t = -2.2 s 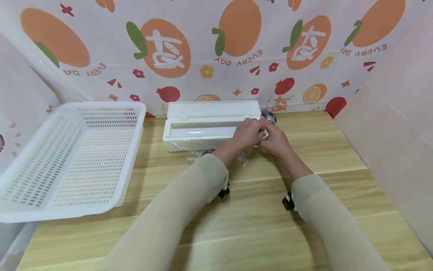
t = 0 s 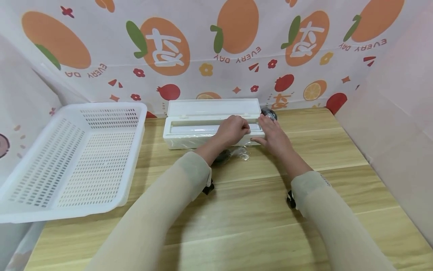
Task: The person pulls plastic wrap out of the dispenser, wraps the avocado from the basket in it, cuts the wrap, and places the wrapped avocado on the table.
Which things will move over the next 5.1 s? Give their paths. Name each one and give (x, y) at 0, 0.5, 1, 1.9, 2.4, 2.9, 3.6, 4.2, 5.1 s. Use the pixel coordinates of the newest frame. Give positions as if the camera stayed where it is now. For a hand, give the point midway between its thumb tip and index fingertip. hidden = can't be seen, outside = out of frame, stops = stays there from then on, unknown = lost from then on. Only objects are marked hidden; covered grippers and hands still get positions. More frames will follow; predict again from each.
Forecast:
left hand: (239, 132) (233, 131) (232, 132) (211, 134) (203, 133) (194, 134) (185, 134) (180, 133) (165, 133)

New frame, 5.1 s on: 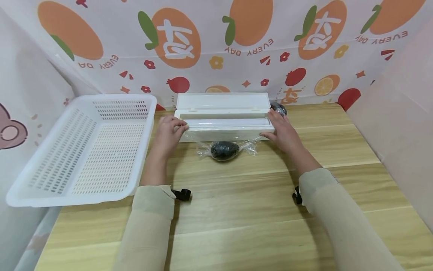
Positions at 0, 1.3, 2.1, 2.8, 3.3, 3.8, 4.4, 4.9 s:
clear plastic wrap sheet: (227, 145) (227, 145) (227, 145) (236, 147) (239, 146) (238, 152) (230, 151) (226, 152)
left hand: (174, 126) (166, 125) (167, 124) (214, 142) (218, 144) (217, 149) (214, 150) (210, 156)

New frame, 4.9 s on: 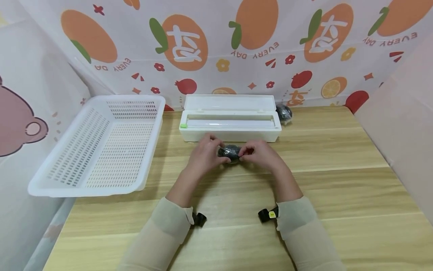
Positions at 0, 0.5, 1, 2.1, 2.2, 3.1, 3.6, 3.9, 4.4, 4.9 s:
left hand: (215, 155) (213, 156) (212, 156) (213, 153) (211, 151) (213, 149) (215, 156) (217, 148) (216, 147) (220, 148)
right hand: (229, 158) (229, 154) (231, 159) (223, 150) (224, 151) (225, 151) (228, 145) (225, 144) (221, 150) (221, 153)

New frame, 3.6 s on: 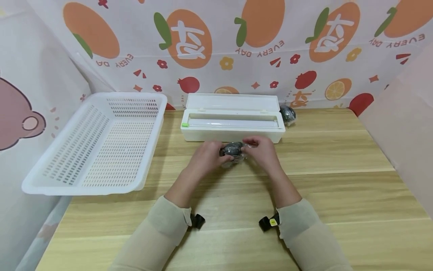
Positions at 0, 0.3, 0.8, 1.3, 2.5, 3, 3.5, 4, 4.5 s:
left hand: (218, 156) (220, 148) (219, 147) (223, 148) (219, 146) (220, 141) stops
right hand: (231, 145) (228, 144) (224, 150) (223, 153) (220, 147) (220, 143) (220, 143) (225, 138) (221, 140)

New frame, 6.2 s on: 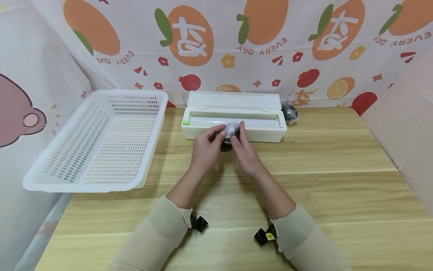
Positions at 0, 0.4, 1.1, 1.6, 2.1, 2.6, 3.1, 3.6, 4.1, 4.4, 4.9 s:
dark avocado: (229, 138) (231, 140) (231, 144) (231, 143) (235, 141) (237, 138) (237, 141) (240, 144) stops
clear plastic wrap sheet: (230, 135) (231, 139) (230, 143) (229, 143) (234, 142) (236, 138) (236, 140) (239, 145) stops
left hand: (216, 129) (214, 129) (216, 131) (215, 129) (219, 129) (222, 129) (223, 130) (226, 133) (230, 138) stops
right hand: (226, 127) (232, 126) (227, 130) (216, 137) (220, 139) (223, 134) (225, 130) (229, 133) (232, 130) stops

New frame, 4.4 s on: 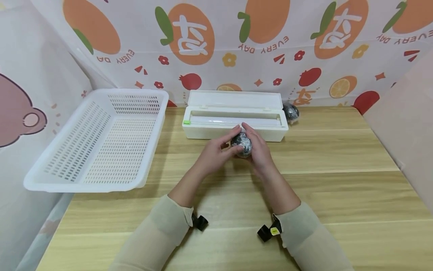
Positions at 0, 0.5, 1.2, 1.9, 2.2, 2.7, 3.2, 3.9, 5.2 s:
dark avocado: (242, 144) (241, 144) (243, 143) (243, 143) (241, 144) (236, 138) (234, 138) (233, 139) (238, 140)
clear plastic wrap sheet: (242, 144) (243, 144) (244, 144) (244, 144) (241, 144) (235, 137) (234, 136) (233, 138) (238, 140)
left hand: (231, 138) (231, 137) (233, 139) (229, 134) (229, 133) (221, 128) (223, 128) (225, 130) (229, 135)
right hand: (233, 127) (232, 128) (232, 128) (233, 127) (232, 126) (224, 130) (226, 129) (227, 128) (230, 127)

